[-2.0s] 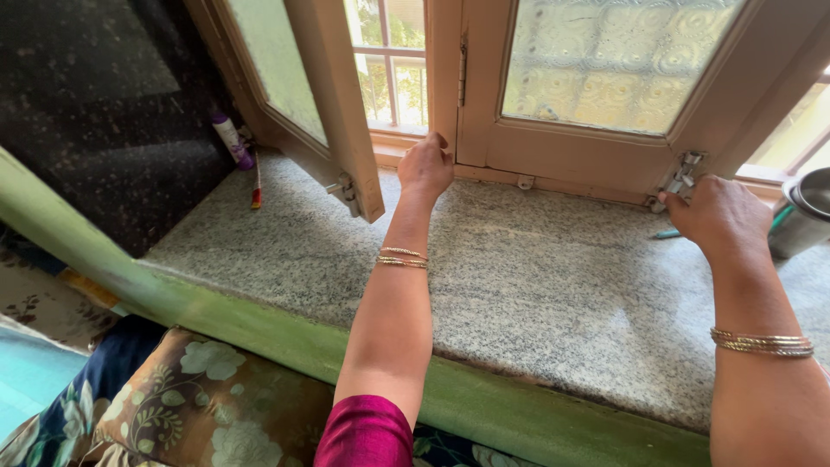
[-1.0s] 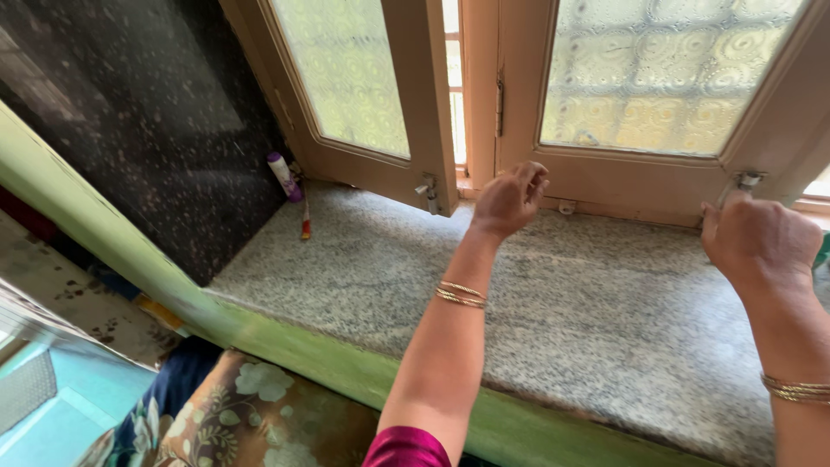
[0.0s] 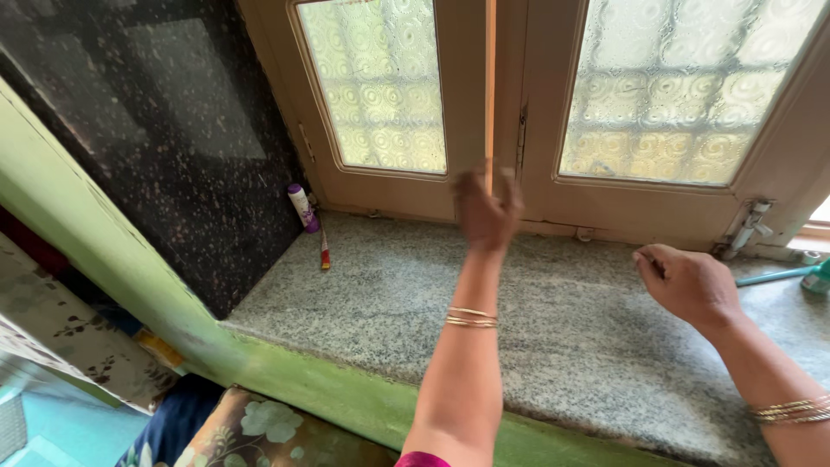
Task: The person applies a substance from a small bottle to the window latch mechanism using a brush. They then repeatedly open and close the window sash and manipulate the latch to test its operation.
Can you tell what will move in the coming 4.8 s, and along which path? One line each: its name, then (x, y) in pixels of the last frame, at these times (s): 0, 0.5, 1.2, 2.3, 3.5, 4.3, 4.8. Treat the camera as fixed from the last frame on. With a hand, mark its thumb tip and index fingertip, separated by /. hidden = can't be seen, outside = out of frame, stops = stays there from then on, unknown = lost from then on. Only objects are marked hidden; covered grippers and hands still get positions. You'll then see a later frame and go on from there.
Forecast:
brown window sash with patterned glass: (376, 97) (389, 99) (394, 91) (400, 85) (406, 108) stops
metal slide bolt latch: (495, 216) (482, 196) (479, 194) (490, 191) stops
left hand: (509, 173)/(491, 166) (473, 187)/(467, 187) (479, 187)/(470, 189) (472, 188)/(471, 188) (475, 190)/(474, 182) (473, 202)/(475, 195) (472, 203)/(471, 198)
right hand: (637, 259)/(640, 256) (631, 268)/(628, 259) (579, 265)/(595, 269) (497, 245)/(481, 198) (503, 234)/(482, 182) (508, 244)/(481, 195) (496, 247)/(485, 198)

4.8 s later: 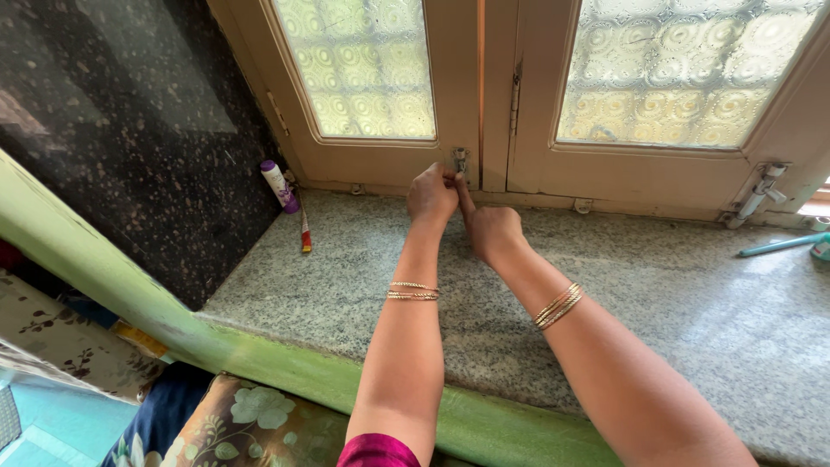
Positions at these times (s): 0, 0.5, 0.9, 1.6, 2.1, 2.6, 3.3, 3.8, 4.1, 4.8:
brown window sash with patterned glass: (361, 78) (359, 78) (359, 80) (362, 81) (360, 82) (354, 69) (349, 63) (354, 62) (353, 64) (357, 76)
left hand: (452, 181)/(451, 176) (460, 185)/(453, 178) (470, 180)/(461, 179) (456, 185)/(454, 181) (452, 182)/(449, 176) (459, 182)/(452, 178) (454, 178)/(455, 177) (442, 165)/(438, 172) (452, 168)/(442, 172) (445, 168)/(433, 171)
right hand: (480, 228)/(466, 175) (475, 238)/(475, 198) (471, 241)/(477, 223) (477, 247)/(479, 216) (482, 224)/(477, 177) (488, 216)/(480, 170) (470, 199)/(472, 161) (449, 231)/(448, 174) (451, 236)/(452, 183) (450, 248)/(454, 218)

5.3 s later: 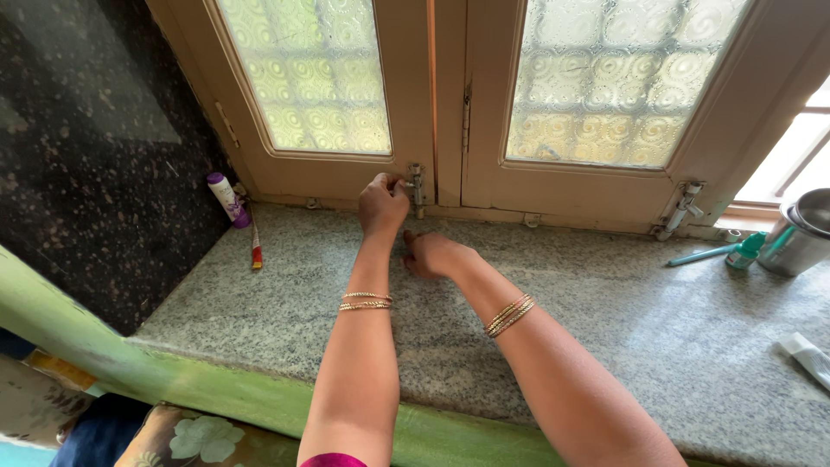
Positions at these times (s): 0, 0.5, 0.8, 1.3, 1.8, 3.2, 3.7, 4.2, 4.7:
left hand: (401, 182)/(397, 183) (406, 187)/(397, 192) (417, 197)/(403, 193) (407, 163)/(422, 199) (419, 164)/(421, 196) (409, 173)/(404, 193) (413, 175)/(410, 196) (413, 178)/(414, 197) (421, 190)/(426, 211)
right hand: (408, 261)/(407, 233) (409, 260)/(407, 234) (406, 259)/(406, 234) (406, 259)/(411, 245) (412, 258)/(415, 257) (404, 257)/(410, 244) stops

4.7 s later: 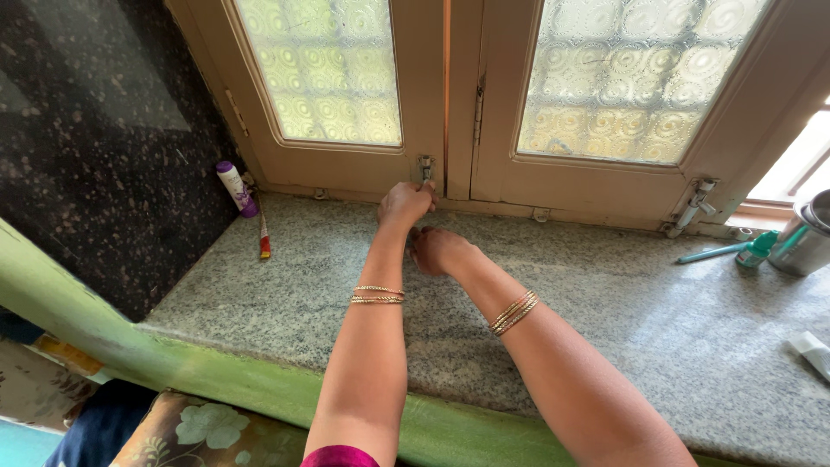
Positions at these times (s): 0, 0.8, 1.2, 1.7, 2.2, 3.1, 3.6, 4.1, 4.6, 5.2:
brown window sash with patterned glass: (324, 83) (322, 81) (323, 76) (322, 76) (322, 77) (324, 87) (313, 61) (303, 47) (316, 61) (323, 82)
left hand: (430, 181)/(434, 202) (449, 179)/(423, 191) (448, 178)/(413, 184) (435, 182)/(419, 181) (419, 155)/(431, 190) (424, 160)/(425, 183) (417, 163)/(412, 176) (415, 161)/(410, 175) (427, 162)/(416, 178) (422, 166)/(424, 193)
right hand: (414, 252)/(415, 235) (422, 256)/(422, 251) (423, 254)/(421, 251) (414, 249)/(415, 237) (413, 251)/(415, 240) (419, 254)/(418, 244) (412, 250)/(416, 236) (456, 224)/(468, 218) (702, 182)/(725, 195) (703, 174)/(692, 227)

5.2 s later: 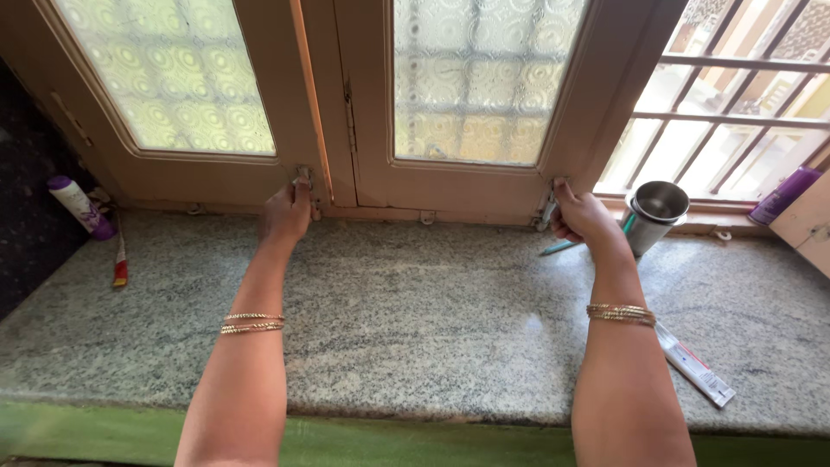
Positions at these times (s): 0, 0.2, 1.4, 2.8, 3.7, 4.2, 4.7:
brown window sash with patterned glass: (175, 88) (176, 93) (186, 112) (183, 107) (196, 120) (198, 126) (196, 116)
left hand: (302, 177)/(310, 204) (302, 176)/(309, 203) (304, 175)/(313, 202) (284, 167)/(302, 192) (299, 174)/(312, 195) stops
right hand: (556, 173)/(553, 221) (570, 172)/(557, 217) (560, 187)/(566, 217) (544, 190)/(559, 224) (557, 175)/(554, 223) (553, 181)/(554, 224) (551, 184)/(556, 224)

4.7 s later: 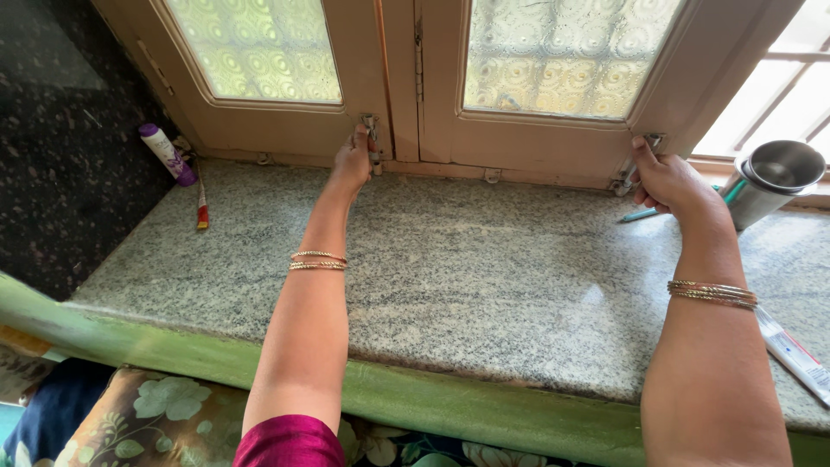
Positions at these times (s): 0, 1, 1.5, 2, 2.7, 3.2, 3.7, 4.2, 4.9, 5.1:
brown window sash with patterned glass: (262, 62) (243, 32) (243, 33) (247, 42) (252, 48) (252, 49) (253, 54) (253, 54) (263, 62) (263, 63)
left hand: (360, 125)/(373, 150) (358, 127)/(373, 164) (365, 131)/(375, 160) (367, 130)/(376, 161) (369, 132)/(378, 161) (371, 134)/(378, 165) (372, 135)/(378, 166) (373, 135)/(379, 166) (357, 124)/(376, 155) (362, 120)/(377, 156)
right hand: (637, 137)/(637, 185) (668, 120)/(647, 183) (661, 121)/(646, 179) (655, 125)/(648, 164) (659, 135)/(654, 168) (653, 145)/(656, 177) (654, 155)/(663, 169) (646, 180)/(655, 180) (641, 171)/(652, 179) (640, 173)/(643, 193)

